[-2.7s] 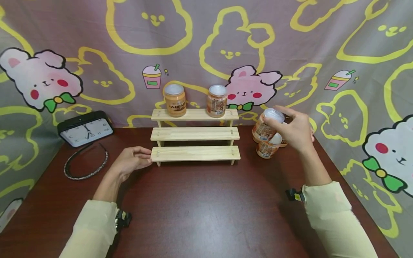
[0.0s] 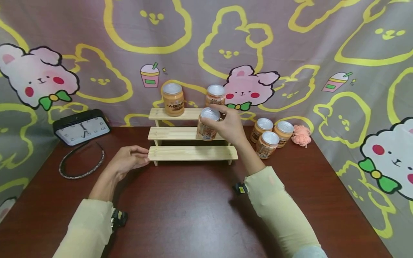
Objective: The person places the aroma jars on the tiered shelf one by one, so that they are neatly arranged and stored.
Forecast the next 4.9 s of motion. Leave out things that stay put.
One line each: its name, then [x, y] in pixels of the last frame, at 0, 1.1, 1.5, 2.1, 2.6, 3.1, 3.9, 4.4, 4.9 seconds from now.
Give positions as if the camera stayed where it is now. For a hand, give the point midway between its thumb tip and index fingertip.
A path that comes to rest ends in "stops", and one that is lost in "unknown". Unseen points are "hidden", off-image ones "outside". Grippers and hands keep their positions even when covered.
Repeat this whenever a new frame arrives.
orange aroma jar with silver top: [208, 124] [183, 124] [176, 125] [173, 124] stops
right hand: [205, 112] [177, 113] [170, 114] [168, 111] [165, 111] [165, 110] [178, 111] [192, 111] [203, 113]

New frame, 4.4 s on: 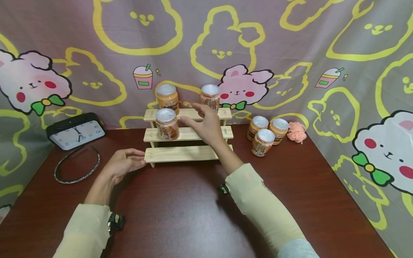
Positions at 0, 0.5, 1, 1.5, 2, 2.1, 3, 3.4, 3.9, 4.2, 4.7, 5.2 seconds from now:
right hand: [186, 111] [197, 113] [211, 114] [222, 116] [233, 118] [237, 119] [257, 121] [263, 125] [266, 130] [265, 132] stops

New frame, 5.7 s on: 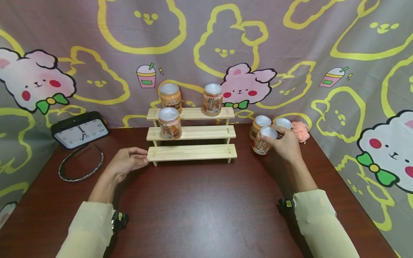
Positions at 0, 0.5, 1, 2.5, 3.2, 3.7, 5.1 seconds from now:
orange aroma jar with silver top: [263, 141] [261, 139] [257, 135] [227, 123] [217, 123] [213, 122] [213, 122]
right hand: [266, 131] [264, 129] [259, 125] [227, 113] [215, 113] [211, 113] [218, 111]

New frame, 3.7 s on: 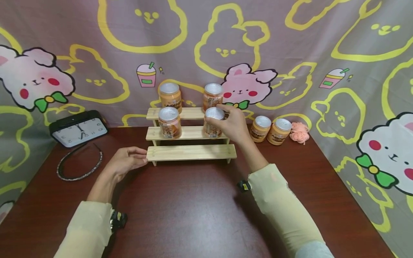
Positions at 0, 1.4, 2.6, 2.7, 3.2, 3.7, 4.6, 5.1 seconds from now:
right hand: [211, 113] [219, 111] [248, 115] [250, 115] [261, 115] [274, 115] [284, 118] [284, 121]

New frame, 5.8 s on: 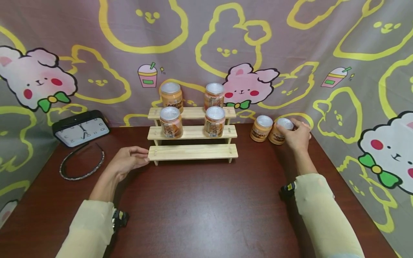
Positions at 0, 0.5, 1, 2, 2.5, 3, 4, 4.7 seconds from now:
yellow-orange aroma jar with silver top: [280, 132] [281, 133] [283, 130] [273, 131] [263, 129] [253, 133] [235, 138] [222, 147]
right hand: [284, 122] [285, 123] [285, 119] [275, 120] [265, 119] [256, 121] [237, 130] [221, 138]

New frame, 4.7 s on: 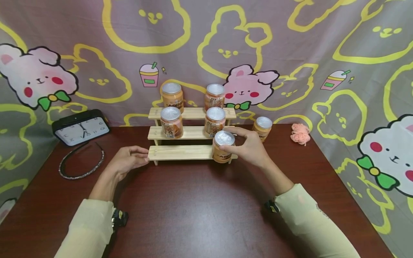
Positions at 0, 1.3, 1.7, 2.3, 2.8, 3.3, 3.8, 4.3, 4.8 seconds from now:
yellow-orange aroma jar with silver top: [223, 147] [192, 148] [183, 145] [175, 145] [172, 147] stops
right hand: [222, 139] [188, 139] [179, 137] [171, 136] [167, 139] [166, 139] [166, 139] [173, 140] [185, 140]

